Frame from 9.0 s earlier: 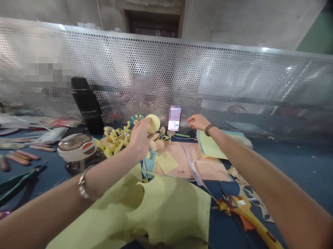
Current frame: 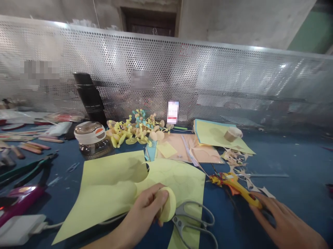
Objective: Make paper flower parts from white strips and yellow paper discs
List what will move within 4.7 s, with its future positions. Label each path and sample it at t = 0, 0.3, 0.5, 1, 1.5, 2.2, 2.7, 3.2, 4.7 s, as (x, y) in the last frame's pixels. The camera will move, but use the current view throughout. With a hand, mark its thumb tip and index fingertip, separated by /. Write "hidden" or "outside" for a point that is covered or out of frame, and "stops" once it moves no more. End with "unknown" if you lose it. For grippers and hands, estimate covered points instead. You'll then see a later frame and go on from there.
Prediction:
yellow paper disc: (168, 204) (167, 201) (166, 198) (169, 202) (174, 200) (176, 197) (176, 203) (173, 210) (169, 201)
left hand: (172, 189)/(167, 207) (171, 189)/(166, 205) (171, 191)/(168, 201) (173, 196)/(172, 185) (174, 201)/(172, 188) (173, 204)/(173, 186) (175, 212)/(176, 191) (177, 208)/(177, 194) (172, 205)/(172, 193)

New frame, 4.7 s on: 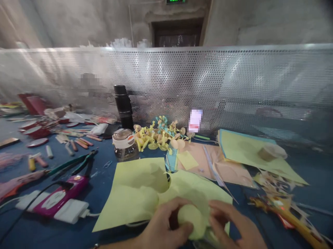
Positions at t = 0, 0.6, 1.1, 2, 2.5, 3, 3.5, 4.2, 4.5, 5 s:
yellow paper disc: (191, 221) (159, 181) (155, 182) (172, 195) (170, 187) (176, 192) (169, 181) (164, 168) (188, 182) (194, 192)
grey-handled scissors: hidden (200, 243) (206, 243) outside outside outside outside (218, 247) stops
yellow paper sheet with round cutouts: (197, 192) (197, 192) (197, 192) (206, 214) (209, 219) (210, 215) (214, 197) (197, 186) (203, 187) (203, 187)
left hand: (196, 228)/(194, 212) (157, 182)/(158, 189) (153, 183)/(155, 185) (171, 192)/(172, 193) (169, 187)/(169, 186) (176, 189)/(177, 190) (170, 177)/(171, 179) (168, 162)/(167, 164) (188, 180)/(187, 182) (194, 195)/(191, 199)

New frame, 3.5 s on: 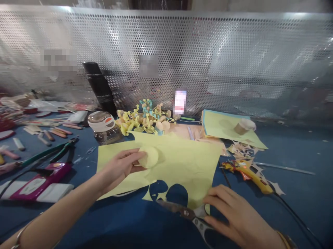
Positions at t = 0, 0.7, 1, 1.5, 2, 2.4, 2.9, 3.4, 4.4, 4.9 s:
yellow paper disc: (148, 156) (146, 147) (167, 156) (173, 163) (176, 164) (140, 138) (143, 150) (158, 149) (165, 166) (165, 174)
grey-handled scissors: (195, 216) (191, 200) (191, 200) (191, 200) (191, 200) (184, 196) (188, 198) (196, 194) (194, 196) (193, 203)
yellow paper sheet with round cutouts: (185, 163) (174, 157) (178, 157) stops
left hand: (148, 153)/(151, 155) (148, 141)/(148, 144) (166, 154)/(166, 156) (171, 165)/(170, 169) (173, 168)/(168, 176) (138, 146)/(136, 150) (142, 156)/(141, 157) (155, 152)/(153, 157) (162, 164)/(159, 169) (162, 172)/(158, 176)
right hand: (206, 217)/(202, 207) (196, 190)/(194, 183) (180, 167)/(178, 159) (180, 168)/(183, 175) (184, 165)/(185, 170) (186, 194)/(181, 188) (189, 200)/(185, 198) (196, 195)/(191, 192) (194, 198)/(188, 195) (201, 203)/(191, 198)

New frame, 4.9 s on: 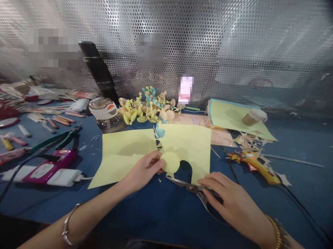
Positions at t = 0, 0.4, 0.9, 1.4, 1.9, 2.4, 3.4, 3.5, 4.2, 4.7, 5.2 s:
yellow paper disc: (170, 163) (171, 165) (171, 167) (170, 167) (166, 148) (143, 128) (134, 122) (134, 122) (149, 128) (177, 153) (182, 165)
yellow paper sheet with round cutouts: (187, 145) (187, 145) (187, 145) (187, 145) (187, 145) (187, 145) (219, 98) (219, 100) (190, 135) (228, 91) (223, 105)
left hand: (167, 161)/(163, 165) (168, 162)/(163, 166) (168, 164)/(164, 166) (168, 163)/(163, 166) (164, 146)/(158, 151) (145, 131)/(143, 135) (138, 130)/(139, 134) (138, 130)/(139, 133) (147, 133)/(146, 139) (170, 154)/(165, 162) (178, 161)/(177, 166)
right hand: (206, 191)/(196, 186) (214, 202)/(201, 190) (217, 205)/(201, 188) (219, 206)/(204, 187) (213, 176)/(209, 170) (203, 159)/(201, 150) (237, 91)/(247, 82) (238, 91)/(248, 81) (206, 144)/(202, 139) (248, 108)/(248, 100) unknown

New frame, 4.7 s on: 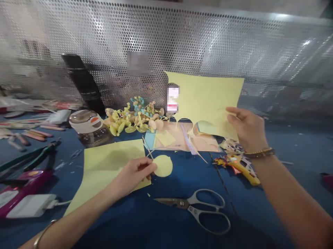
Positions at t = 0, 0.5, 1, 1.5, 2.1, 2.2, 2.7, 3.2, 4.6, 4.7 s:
yellow paper disc: (163, 166) (170, 177) (164, 179) stops
yellow paper sheet with round cutouts: (208, 102) (206, 115) (205, 124) stops
small yellow paper square: (166, 138) (166, 138) (161, 140) (162, 140) (157, 152) (156, 152) (161, 159) stops
left hand: (158, 166)/(154, 175) (167, 172)/(167, 177) (163, 164)/(164, 171) (157, 154)/(161, 157) (156, 157)/(157, 163) (157, 158)/(158, 164) (164, 168)/(163, 174) (170, 178)/(170, 175) (167, 176)/(167, 172) (167, 176)/(166, 171)

